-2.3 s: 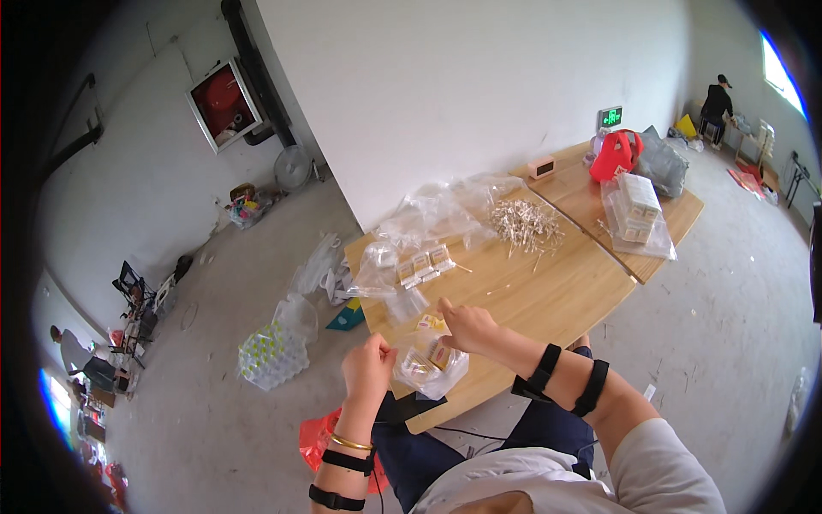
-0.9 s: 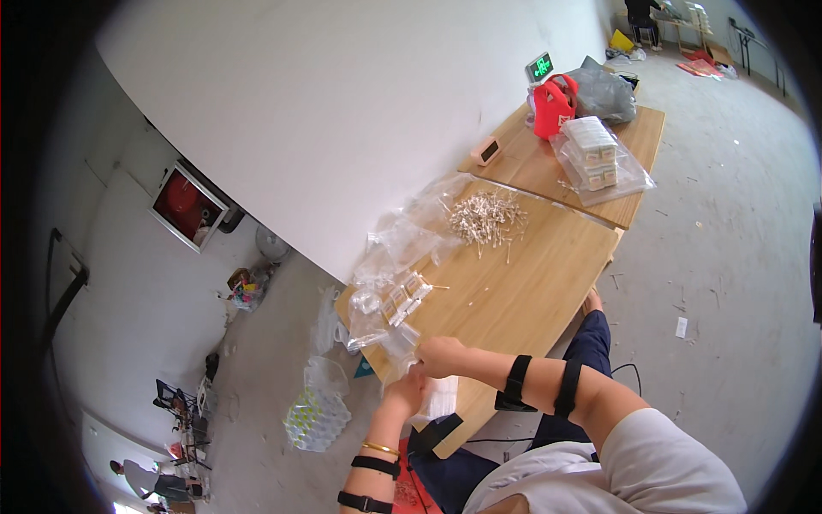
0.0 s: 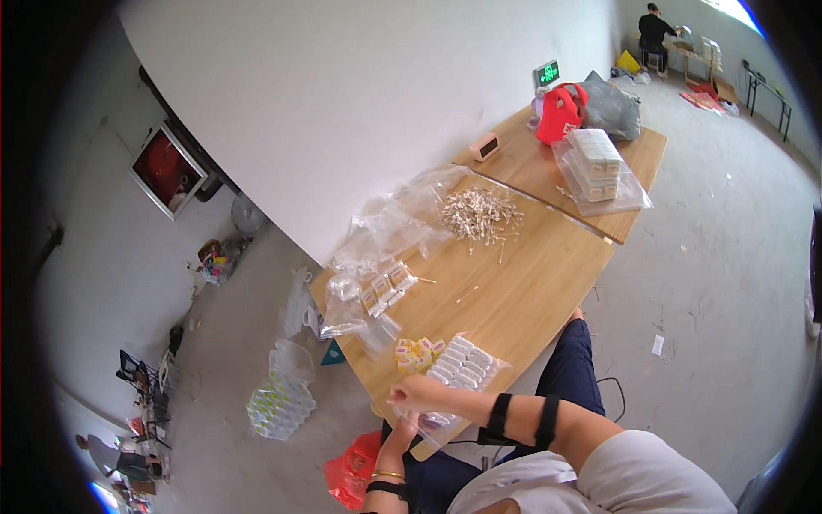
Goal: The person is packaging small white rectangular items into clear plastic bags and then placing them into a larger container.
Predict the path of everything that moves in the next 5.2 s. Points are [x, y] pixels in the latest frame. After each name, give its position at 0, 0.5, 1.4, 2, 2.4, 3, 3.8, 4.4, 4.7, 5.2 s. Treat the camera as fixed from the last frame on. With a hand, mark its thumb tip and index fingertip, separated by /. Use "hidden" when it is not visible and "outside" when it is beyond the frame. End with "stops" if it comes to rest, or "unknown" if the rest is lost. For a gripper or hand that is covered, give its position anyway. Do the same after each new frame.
large clear plastic bag of cotton swab packs: [452, 383] [449, 392] [460, 384] [455, 388] [455, 385] [465, 376] [434, 384] [449, 389] stops
left hand: [415, 403]/[424, 398] [419, 401]/[433, 396] [432, 395]/[439, 392] [434, 392]/[447, 395] [432, 392]/[442, 392] [435, 389]/[448, 393] [395, 384]/[404, 391] [461, 390]/[445, 381] stops
right hand: [394, 399]/[398, 395] [462, 349]/[464, 337] [467, 342]/[475, 330] [457, 353]/[464, 329] [447, 383]/[437, 356] [441, 410]/[429, 381] [470, 353]/[462, 359] [468, 371]/[466, 382] [465, 382]/[466, 378] [452, 310]/[454, 309]

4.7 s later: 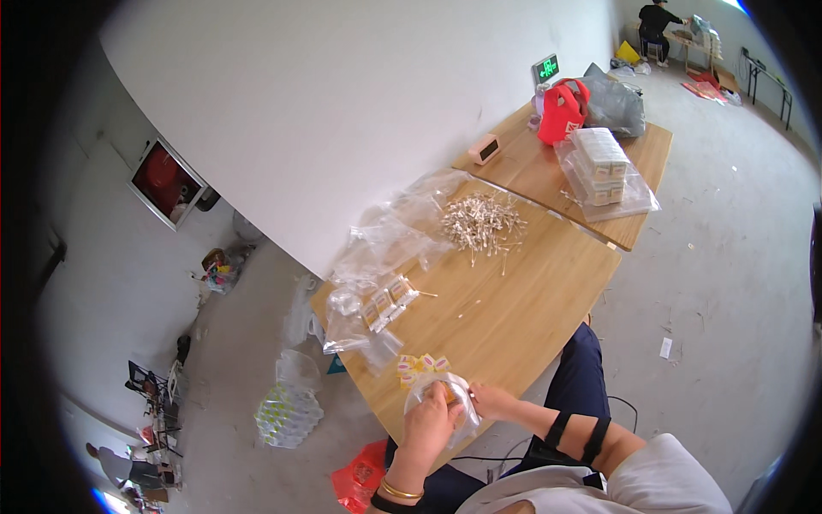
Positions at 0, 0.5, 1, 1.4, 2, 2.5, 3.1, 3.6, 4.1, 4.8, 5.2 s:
large clear plastic bag of cotton swab packs: [450, 406] [451, 407] [448, 409] [453, 413] [453, 422] [456, 426] [454, 424] [448, 415] [447, 420] [429, 424] [436, 429]
small packet of cotton swabs: [399, 289] [399, 289] [401, 290] [412, 288] [419, 399] [429, 402] [427, 398] [435, 396] hidden hidden hidden
left hand: [461, 407]/[442, 397] [464, 411]/[443, 400] [463, 420]/[446, 407] [467, 419]/[446, 403] [463, 413]/[450, 391] [456, 436]/[446, 424] [457, 435]/[447, 420] [449, 442]/[436, 427] [452, 411]/[435, 399] [388, 444]/[390, 450] [400, 451]/[403, 456]
right hand: [468, 398]/[469, 394] [453, 326]/[456, 324] [407, 296]/[420, 287] [416, 293]/[431, 291] [441, 408]/[441, 385] [454, 409]/[451, 398] [449, 391]/[448, 373] [453, 377]/[466, 358] [419, 390]/[433, 397] [476, 396]/[473, 386] [468, 407]/[451, 389]

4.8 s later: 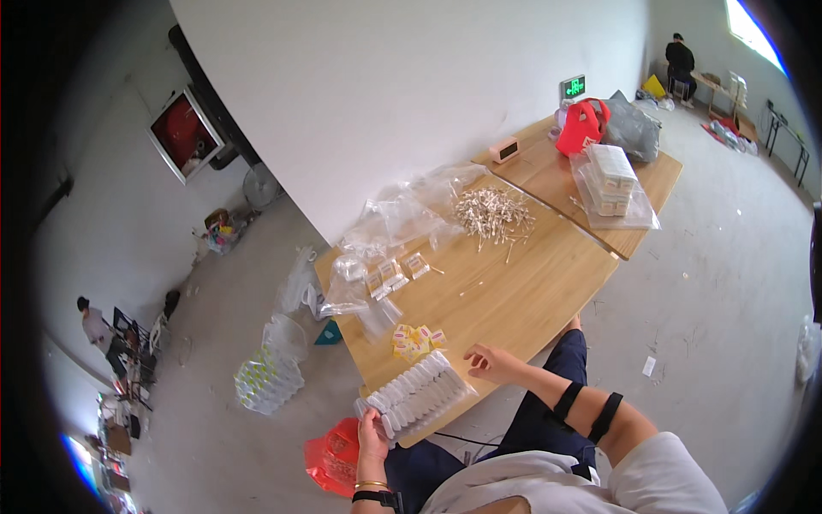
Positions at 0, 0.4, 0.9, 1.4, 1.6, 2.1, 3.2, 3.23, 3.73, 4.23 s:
left hand: [373, 409]/[375, 415] [383, 419]/[386, 425] [388, 418]/[392, 423] [390, 418]/[394, 423] [391, 418]/[395, 423] [392, 416]/[398, 421] [395, 417]/[401, 421] [396, 417]/[401, 421] [390, 417]/[393, 417] [396, 414]/[401, 419]
right hand: [468, 370]/[466, 360] [458, 381]/[444, 361] [455, 389]/[441, 370] [447, 397]/[434, 378] [445, 401]/[431, 382] [435, 408]/[421, 389] [418, 421]/[404, 400] [418, 421]/[404, 400] [408, 430]/[390, 410] [412, 399]/[401, 375]

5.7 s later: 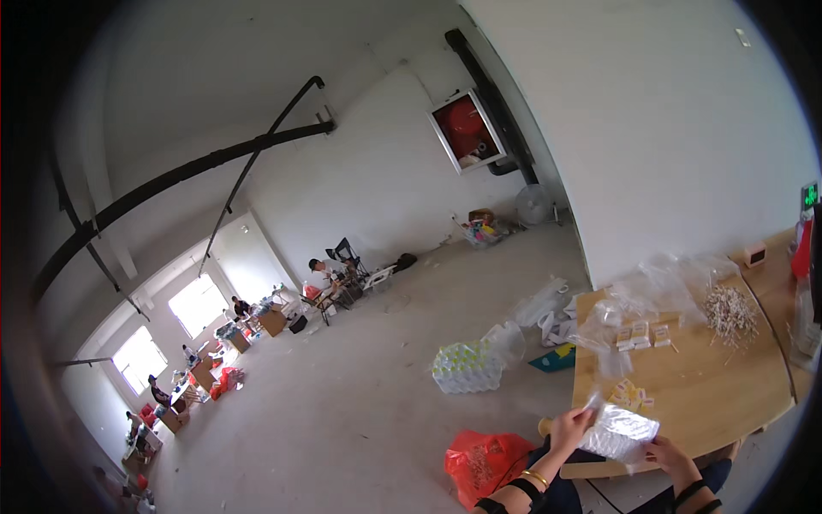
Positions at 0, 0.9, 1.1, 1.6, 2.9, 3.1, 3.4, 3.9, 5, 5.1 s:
large clear plastic bag of cotton swab packs: [619, 432] [619, 441] [624, 444] [625, 434] [625, 436] [625, 436] [626, 436] [627, 435] [629, 441] [627, 446]
left hand: [588, 413]/[584, 415] [623, 434]/[623, 427] [628, 437]/[626, 431] [622, 429]/[621, 427] [626, 424]/[619, 423] [625, 426]/[623, 419] [624, 427]/[623, 422] stops
right hand: [643, 442]/[641, 440] [635, 420]/[636, 415] [639, 424]/[640, 421] [649, 427]/[647, 416] [650, 417]/[648, 414] [651, 417]/[649, 414] [651, 417]/[649, 414] [650, 417]/[648, 414] [640, 430]/[643, 419] [641, 433]/[643, 427]

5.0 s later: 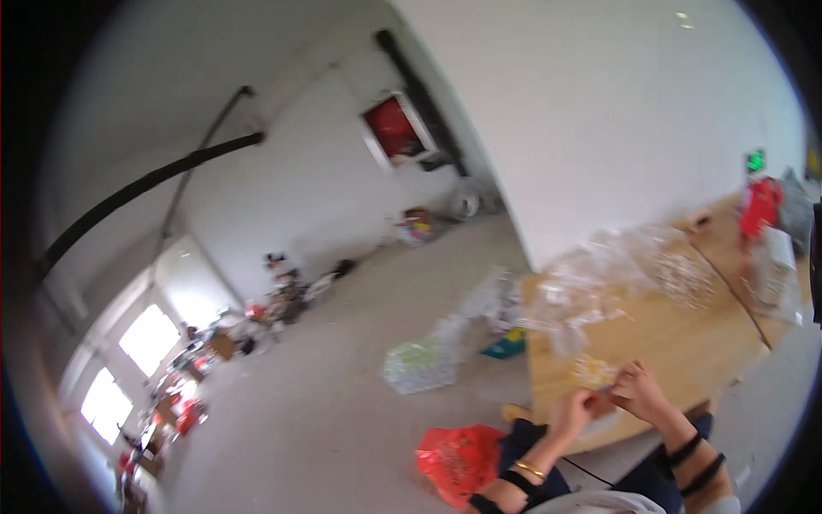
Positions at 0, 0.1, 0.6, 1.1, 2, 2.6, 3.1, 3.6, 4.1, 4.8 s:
large clear plastic bag of cotton swab packs: [600, 414] [599, 419] [595, 411] [589, 410] [589, 408] [604, 400] [601, 402] [596, 405] [604, 393] [603, 409]
left hand: [592, 402]/[592, 398] [598, 404]/[596, 400] [595, 398]/[592, 395] [588, 399]/[584, 395] [567, 409]/[563, 407] [532, 418]/[528, 417] [585, 411]/[576, 400] [575, 409]/[567, 416] [591, 397]/[589, 406] [594, 411]/[581, 390]
right hand: [610, 402]/[610, 391] [611, 405]/[611, 398] [615, 395]/[616, 392] [637, 375]/[638, 366] [611, 393]/[615, 390] [636, 383]/[641, 376] [622, 386]/[626, 380] [614, 389]/[622, 390] [627, 370]/[630, 373] [620, 403]/[626, 377]

